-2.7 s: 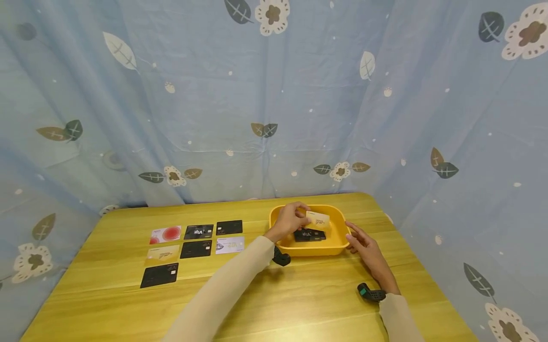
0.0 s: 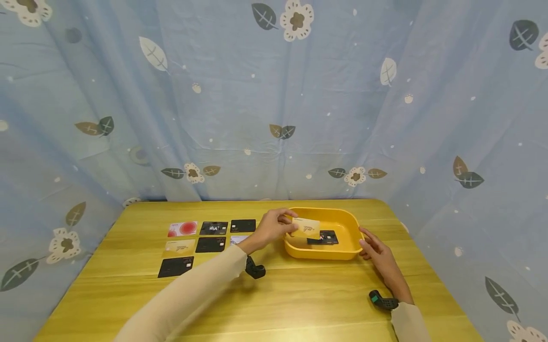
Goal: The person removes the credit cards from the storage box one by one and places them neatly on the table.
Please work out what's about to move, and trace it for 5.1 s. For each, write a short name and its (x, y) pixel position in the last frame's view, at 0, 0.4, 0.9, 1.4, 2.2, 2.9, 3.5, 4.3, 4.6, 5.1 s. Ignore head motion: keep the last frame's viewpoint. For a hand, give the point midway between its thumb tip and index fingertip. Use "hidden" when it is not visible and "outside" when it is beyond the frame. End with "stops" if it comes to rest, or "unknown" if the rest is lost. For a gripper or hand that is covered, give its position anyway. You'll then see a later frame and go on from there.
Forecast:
gold credit card: (306, 228) (298, 231) (291, 234) (279, 237) (252, 243) (231, 254) (215, 261) (210, 262) stops
left hand: (296, 222) (289, 226) (280, 228) (267, 231) (240, 238) (218, 248) (204, 254) (199, 258) stops

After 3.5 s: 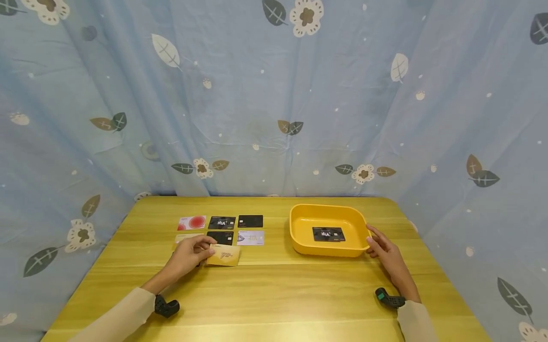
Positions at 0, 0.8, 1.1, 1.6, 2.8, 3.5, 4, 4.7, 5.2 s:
left hand: (212, 248) (207, 252) (208, 253) (208, 253) (255, 223) (284, 212) (305, 213) (323, 225) (325, 232)

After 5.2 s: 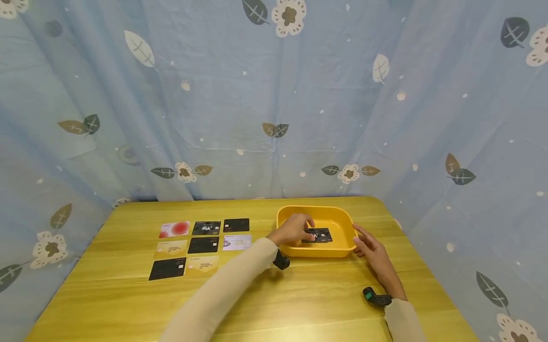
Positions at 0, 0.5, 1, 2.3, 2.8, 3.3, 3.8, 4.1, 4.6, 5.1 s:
black VIP card: (318, 235) (318, 235) (318, 234) (322, 227) (322, 226) (321, 225) (318, 224) (315, 226) (308, 227) (299, 229)
left hand: (312, 234) (306, 238) (307, 236) (314, 221) (314, 220) (311, 219) (308, 219) (305, 219) (298, 221) (289, 223)

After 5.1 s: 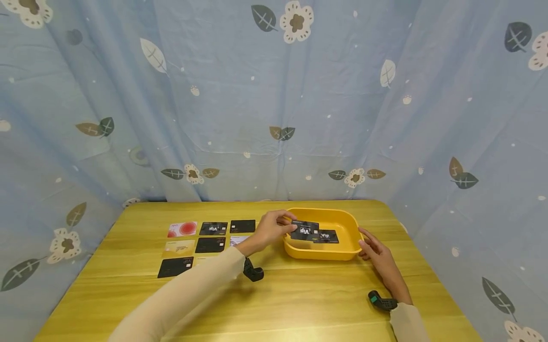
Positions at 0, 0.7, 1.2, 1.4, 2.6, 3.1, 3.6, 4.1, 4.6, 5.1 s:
black VIP card: (305, 231) (287, 233) (276, 238) (266, 240) (240, 259) (238, 261) (239, 260) (238, 259) (244, 260) (244, 260)
left hand: (295, 225) (276, 225) (265, 230) (260, 232) (237, 247) (234, 251) (233, 254) (233, 254) (235, 251) (249, 235)

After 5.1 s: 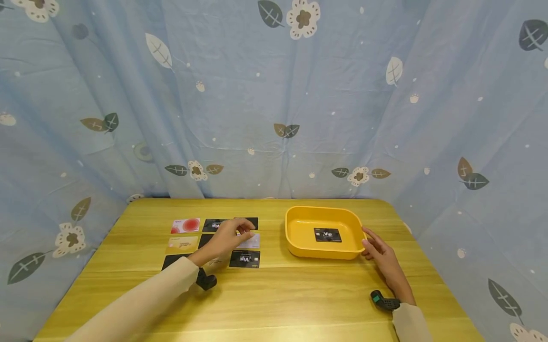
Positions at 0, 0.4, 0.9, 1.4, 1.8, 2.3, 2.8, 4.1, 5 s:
left hand: (252, 233) (268, 225) (288, 219) (304, 217) (315, 220) (322, 229) (322, 235) (324, 226) (324, 223)

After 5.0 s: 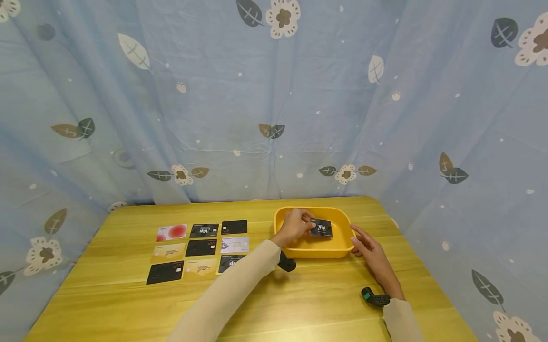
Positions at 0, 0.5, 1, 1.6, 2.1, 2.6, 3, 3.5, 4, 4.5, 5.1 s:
black VIP card: (320, 228) (319, 227) (317, 227) (310, 228) (304, 231) (293, 234) (287, 238) (276, 246) (263, 255) (249, 267) (237, 278)
left hand: (312, 222) (311, 221) (308, 221) (300, 222) (294, 224) (282, 227) (276, 232) (265, 241) (250, 250) (237, 261) (225, 272)

